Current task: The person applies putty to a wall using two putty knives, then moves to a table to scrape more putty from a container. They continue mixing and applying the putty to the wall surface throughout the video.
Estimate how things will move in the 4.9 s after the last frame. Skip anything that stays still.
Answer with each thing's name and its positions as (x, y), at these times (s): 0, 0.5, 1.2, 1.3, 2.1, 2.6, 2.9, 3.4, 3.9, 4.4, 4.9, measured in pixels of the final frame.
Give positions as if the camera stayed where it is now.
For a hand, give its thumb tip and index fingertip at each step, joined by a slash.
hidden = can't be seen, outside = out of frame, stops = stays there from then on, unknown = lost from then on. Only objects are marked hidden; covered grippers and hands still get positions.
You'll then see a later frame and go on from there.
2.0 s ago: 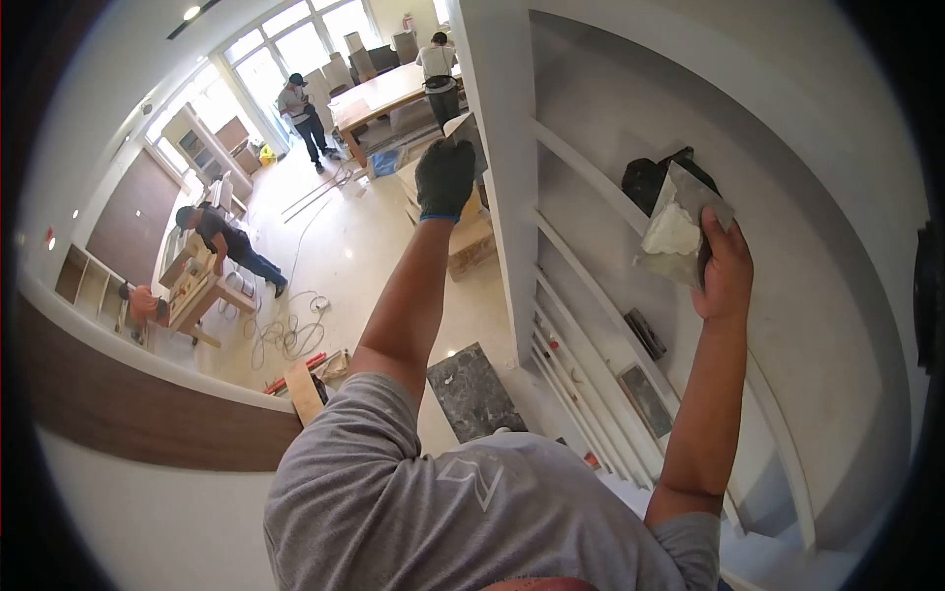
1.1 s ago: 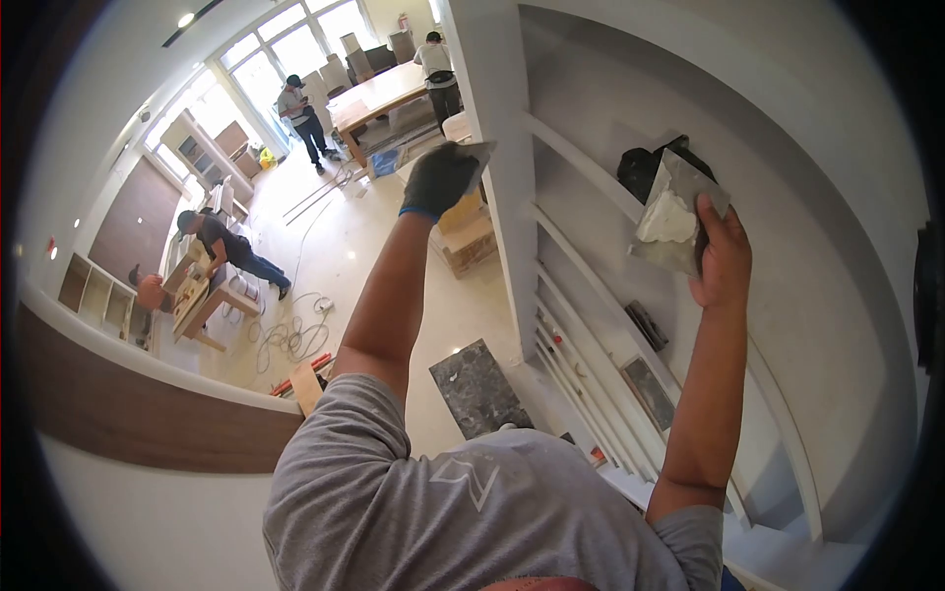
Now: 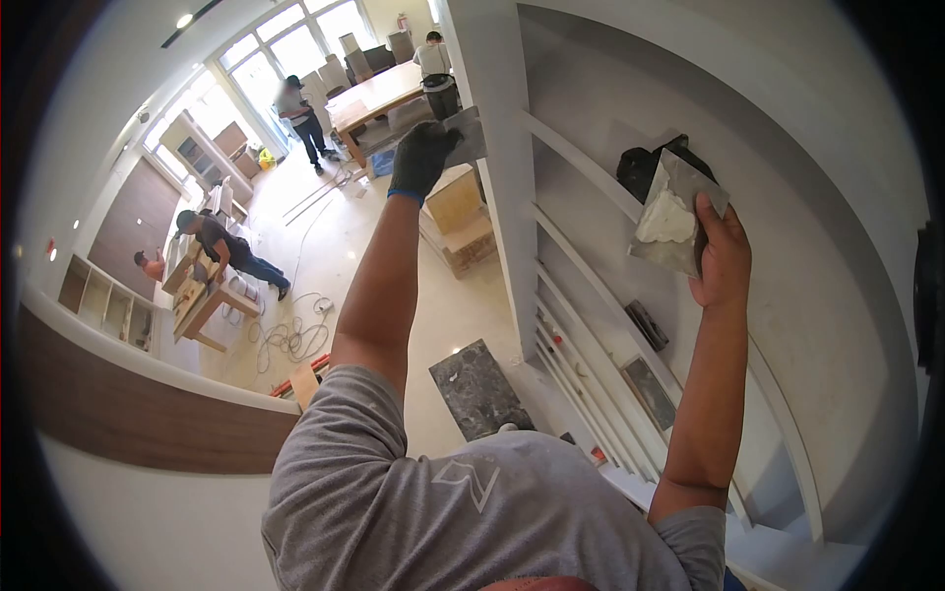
flat metal putty knife: (462, 136) (473, 160) (458, 87) (454, 85) (455, 150) (473, 126) (464, 90) (448, 116) (437, 95) (433, 67) (451, 414)
left hand: (461, 139)/(443, 131) (476, 165)/(466, 157) (456, 89)/(441, 90) (456, 93)/(440, 89) (457, 154)/(442, 143) (467, 129)/(460, 127) (459, 91)/(447, 89) (435, 124)/(436, 118) (436, 96)/(436, 92) (417, 55)/(403, 49) (452, 398)/(446, 398)

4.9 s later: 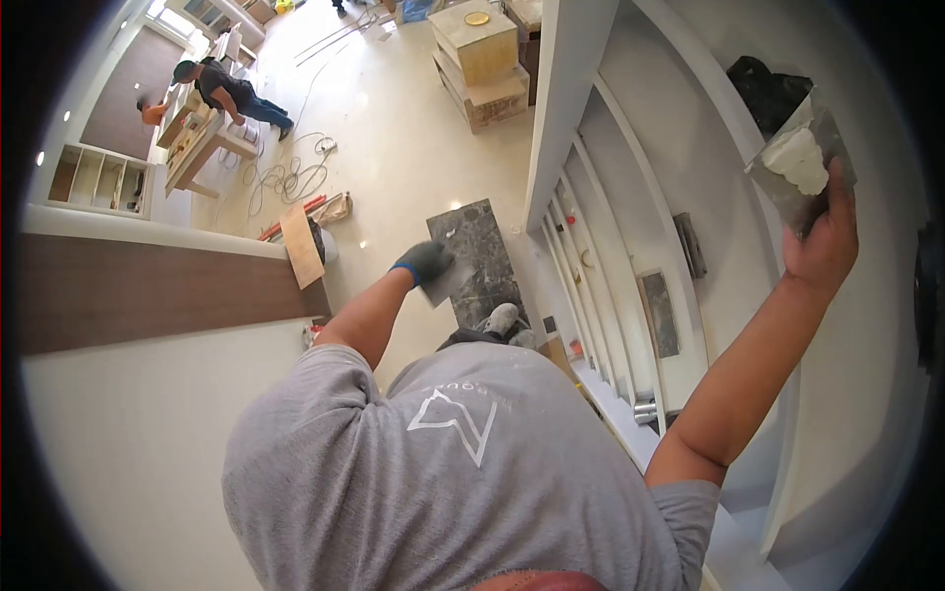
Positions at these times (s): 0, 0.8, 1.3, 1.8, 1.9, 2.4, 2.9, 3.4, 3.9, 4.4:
flat metal putty knife: (446, 278) (551, 218) (550, 241) (480, 219) (473, 204) (458, 173) (483, 150) (531, 70) (540, 52) (545, 46)
metal putty knife with mound of white putty: (797, 161) (695, 252) (579, 293) (517, 228) (524, 220) (530, 195) (522, 163) (606, 189) (615, 189) (614, 189)
left hand: (451, 261)/(445, 259) (565, 198)/(560, 196) (567, 231)/(565, 233) (486, 209)/(481, 197) (469, 202)/(470, 187) (454, 169)/(461, 165) (479, 147)/(477, 142) (533, 80)/(528, 66) (538, 60)/(537, 51) (543, 49)/(531, 34)
right hand: (841, 170)/(825, 148) (727, 244)/(733, 220) (598, 288)/(596, 279) (538, 223)/(536, 217) (543, 217)/(539, 211) (542, 192)/(547, 186) (536, 157)/(538, 146) (619, 183)/(617, 175) (629, 186)/(628, 179) (626, 186)/(626, 178)

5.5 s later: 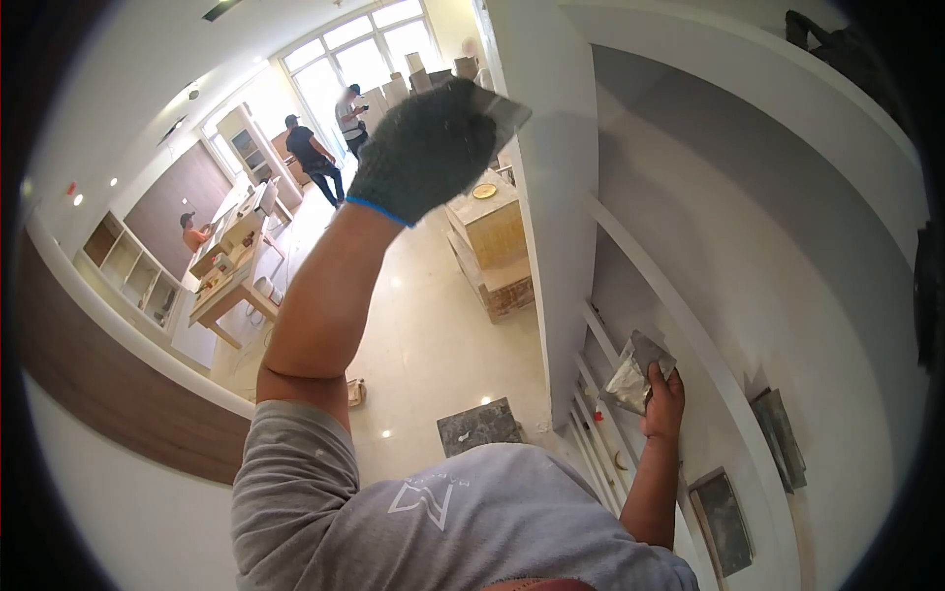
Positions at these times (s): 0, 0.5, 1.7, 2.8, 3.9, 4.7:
flat metal putty knife: (496, 124) (491, 161) (500, 147) (480, 82) (466, 137) (474, 189)
metal putty knife with mound of white putty: (638, 372) (638, 373) (639, 372) (641, 371) (643, 376) (517, 349)
left hand: (486, 130)/(473, 122) (477, 151)/(462, 144) (478, 145)/(471, 130) (472, 85)/(464, 63) (439, 146)/(438, 134) (461, 196)/(466, 183)
right hand: (654, 365)/(651, 355) (654, 365)/(652, 352) (654, 364)/(653, 351) (657, 363)/(655, 350) (660, 366)/(660, 352) (539, 337)/(536, 328)

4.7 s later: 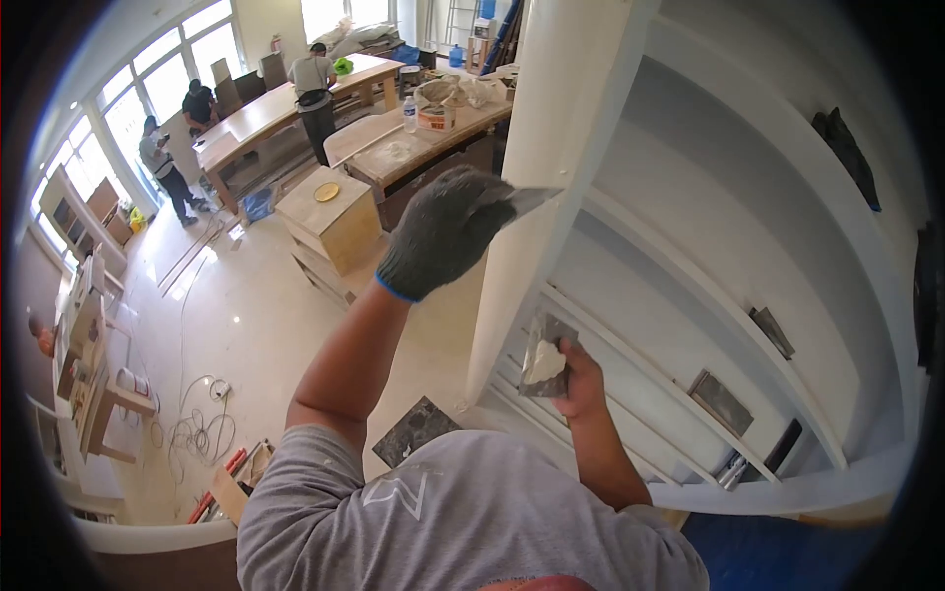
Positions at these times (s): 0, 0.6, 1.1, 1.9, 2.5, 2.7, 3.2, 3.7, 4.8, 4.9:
flat metal putty knife: (523, 202) (492, 361) (525, 362) (542, 275) (548, 265) (539, 262) (549, 252) (546, 274) (558, 232) (556, 232)
metal putty knife with mound of white putty: (546, 356) (535, 366) (575, 341) (623, 344) (640, 335) stops
left hand: (506, 212)/(504, 194) (496, 345)/(495, 340) (522, 361)/(519, 347) (542, 282)/(536, 279) (547, 284)/(544, 277) (537, 276)/(530, 274) (544, 265)/(542, 259) (541, 290)/(533, 289) (560, 241)/(545, 233) (558, 242)/(537, 235)
right hand: (569, 337)/(552, 328) (561, 343)/(545, 335) (590, 331)/(580, 318) (637, 332)/(631, 323) (657, 322)/(643, 309) stops

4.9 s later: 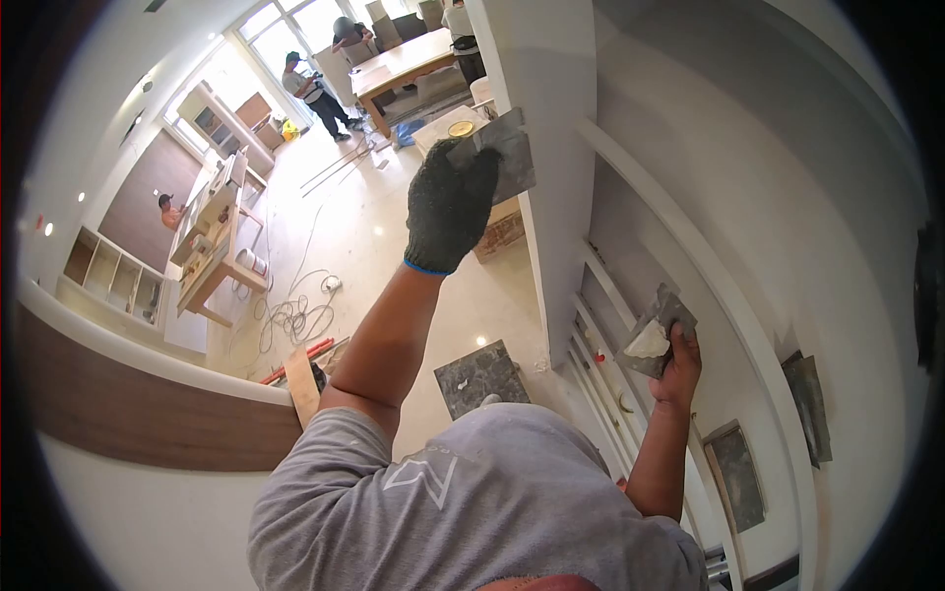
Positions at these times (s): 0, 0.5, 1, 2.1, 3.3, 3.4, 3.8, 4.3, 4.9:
flat metal putty knife: (501, 158) (487, 145) (495, 155) (497, 92) (440, 1) outside (396, 28) (509, 293) (436, 256)
metal putty knife with mound of white putty: (657, 332) (657, 333) (655, 332) (658, 332) (658, 332) (659, 331) (658, 331) (541, 322) (508, 264)
left hand: (495, 167)/(478, 159) (481, 152)/(473, 141) (489, 175)/(481, 156) (488, 95)/(467, 90) outside outside (367, 25)/(371, 13) (510, 251)/(518, 259) (428, 256)/(439, 241)
right hand: (680, 326)/(671, 306) (681, 324)/(674, 304) (681, 327)/(673, 306) (682, 325)/(675, 307) (682, 325)/(674, 307) (683, 324)/(675, 306) (683, 324)/(674, 303) (561, 300)/(547, 284) (526, 254)/(531, 239)

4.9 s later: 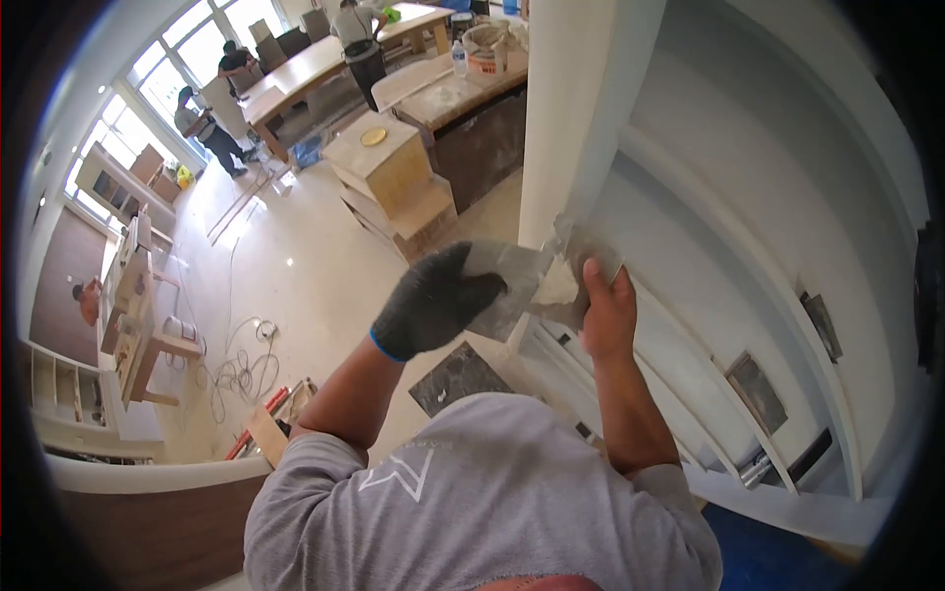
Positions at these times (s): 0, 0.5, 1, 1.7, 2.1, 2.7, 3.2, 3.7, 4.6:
flat metal putty knife: (502, 287) (552, 65) (612, 9) outside (623, 17) outside (736, 20) outside outside
metal putty knife with mound of white putty: (569, 276) (678, 281) stops
left hand: (495, 288)/(498, 269) (557, 81)/(527, 41) (609, 19)/outside (653, 10)/outside (623, 20)/outside (632, 1)/outside (733, 45)/(741, 14) outside outside
right hand: (590, 264)/(583, 247) (700, 271)/(694, 258) (697, 275)/(688, 262) (695, 275)/(682, 262) (695, 276)/(682, 263) (696, 277)/(684, 262) (696, 278)/(684, 262) (698, 276)/(686, 264) (702, 280)/(693, 263)

